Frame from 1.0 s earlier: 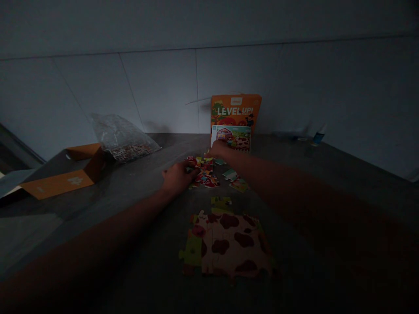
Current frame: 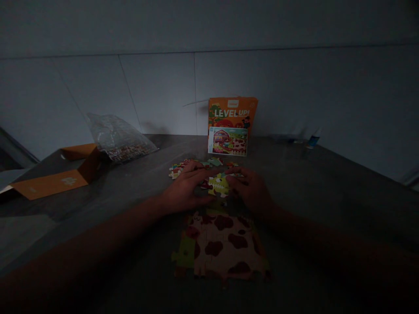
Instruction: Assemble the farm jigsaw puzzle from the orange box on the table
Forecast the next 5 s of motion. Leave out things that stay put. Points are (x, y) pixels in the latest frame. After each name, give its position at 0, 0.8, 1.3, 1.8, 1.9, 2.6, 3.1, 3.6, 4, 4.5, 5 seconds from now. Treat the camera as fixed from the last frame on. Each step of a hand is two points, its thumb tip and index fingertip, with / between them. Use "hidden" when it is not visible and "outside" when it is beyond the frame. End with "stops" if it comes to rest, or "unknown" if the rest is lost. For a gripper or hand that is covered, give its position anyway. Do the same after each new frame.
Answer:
yellow-green puzzle piece: (219, 184) (219, 193) (209, 195) (194, 200) (193, 201) (200, 205) stops
left hand: (213, 197)/(219, 173) (215, 185)/(217, 183) (209, 184)/(212, 183) (203, 187)/(194, 194) (203, 190)/(193, 196) (202, 202)/(194, 202) (197, 201)/(194, 197) (204, 205)/(205, 200) stops
right hand: (225, 177)/(226, 175) (223, 190)/(225, 196) (224, 188)/(227, 199) (234, 201)/(244, 207) (233, 201)/(242, 207) (233, 201)/(239, 207) (233, 200)/(238, 206) (232, 200)/(239, 206) (232, 200)/(238, 206) (232, 201)/(236, 206) (248, 176)/(248, 170)

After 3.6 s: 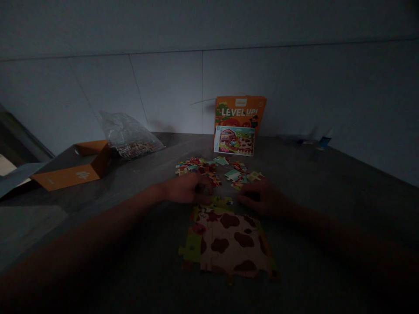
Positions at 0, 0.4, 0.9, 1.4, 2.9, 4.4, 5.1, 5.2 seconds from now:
pale yellow and brown puzzle piece: (255, 176) (255, 176) (255, 176) (256, 175) (231, 180) hidden hidden hidden
left hand: (210, 203)/(211, 198) (209, 203)/(210, 199) (209, 203)/(211, 199) (211, 203)/(211, 201) (220, 192)/(230, 183) (208, 175)/(213, 167) (212, 190)/(225, 184) (212, 190)/(226, 184)
right hand: (238, 199)/(245, 205) (238, 198)/(244, 205) (238, 200)/(243, 205) (254, 175)/(255, 169) (234, 193)/(237, 166) (236, 187)/(235, 178) (236, 186)/(239, 181) (236, 185)/(239, 180)

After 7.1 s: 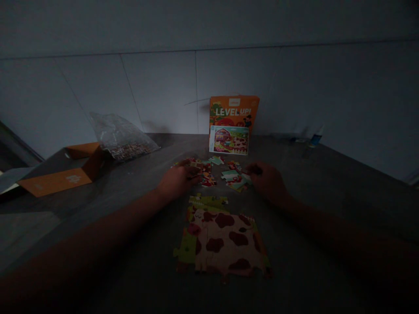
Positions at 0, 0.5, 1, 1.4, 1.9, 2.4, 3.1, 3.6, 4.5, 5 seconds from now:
light blue and red puzzle piece: (245, 177) (240, 180) (237, 179) (237, 178) (228, 180) (218, 169) hidden hidden hidden hidden
left hand: (200, 177)/(201, 172) (197, 174)/(199, 175) (197, 176)/(201, 178) (201, 178)/(205, 177) (208, 193)/(225, 176) (203, 185)/(218, 168) (206, 181)/(209, 168) (206, 181)/(207, 173) (215, 191)/(225, 175) (219, 194)/(228, 171)
right hand: (253, 175)/(245, 171) (247, 175)/(241, 172) (230, 186)/(231, 178) (233, 184)/(234, 174) (227, 189)/(228, 170) (231, 183)/(230, 167) (236, 179)/(232, 177) (227, 190)/(224, 181) (230, 178)/(229, 178) (228, 182)/(229, 163)

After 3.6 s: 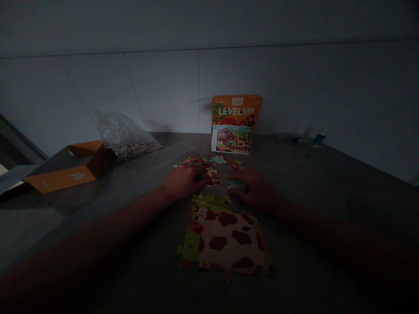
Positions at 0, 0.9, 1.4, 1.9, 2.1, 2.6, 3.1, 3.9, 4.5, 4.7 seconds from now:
white fence puzzle piece: hidden (226, 178) (230, 178) (234, 174) (233, 174) (235, 176) (235, 192) (262, 282) (260, 308) (262, 313)
left hand: (209, 180)/(210, 172) (219, 190)/(228, 174) (222, 193)/(232, 170) (219, 193)/(232, 176) (217, 193)/(232, 178) (216, 196)/(232, 184) (222, 224)/(233, 217) (218, 221)/(234, 213) stops
right hand: (230, 190)/(227, 180) (234, 177)/(232, 177) (231, 181)/(233, 162) (240, 172)/(242, 160) (239, 173)/(241, 165) (241, 174)/(243, 170) (239, 185)/(232, 177) (259, 270)/(250, 249) (261, 304)/(243, 266) (261, 309)/(245, 266)

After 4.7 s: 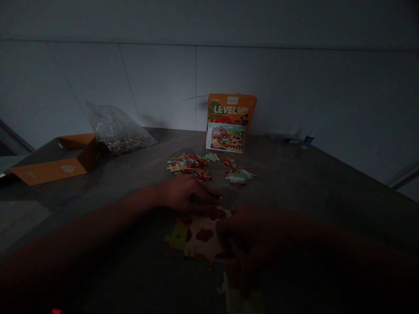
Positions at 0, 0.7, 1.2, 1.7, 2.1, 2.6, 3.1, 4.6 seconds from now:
assembled cow puzzle section: (211, 234) (211, 234) (211, 234) (211, 234) (212, 231) (213, 223) stops
white fence puzzle piece: (242, 291) (247, 293) (246, 292) (244, 272) stops
red and purple puzzle piece: hidden hidden hidden hidden hidden (187, 161) (213, 172) hidden
left hand: (209, 214)/(222, 208) (210, 215)/(222, 208) (210, 214)/(224, 208) (210, 212)/(222, 203) (194, 160)/(195, 157) (196, 171)/(185, 163) (208, 170)/(206, 170) (197, 175)/(189, 168)
right hand: (242, 289)/(231, 254) (248, 301)/(235, 258) (250, 296)/(232, 253) (236, 264)/(229, 244) (220, 267)/(207, 239) (214, 217)/(211, 211) (220, 194)/(212, 179) (227, 184)/(222, 173)

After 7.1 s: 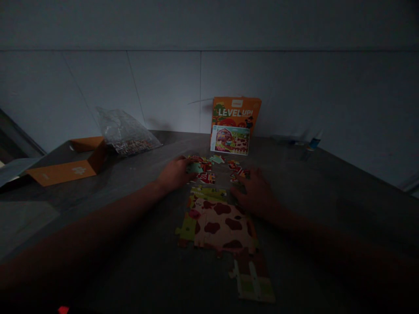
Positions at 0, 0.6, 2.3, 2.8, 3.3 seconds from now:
mint green puzzle piece: (195, 168) (221, 180) hidden (240, 176) (240, 176)
left hand: (196, 173)/(195, 164) (217, 189)/(224, 168) (198, 166)/(196, 165) stops
right hand: (232, 188)/(234, 176) (231, 186)/(221, 177) (230, 209)/(221, 204) unknown

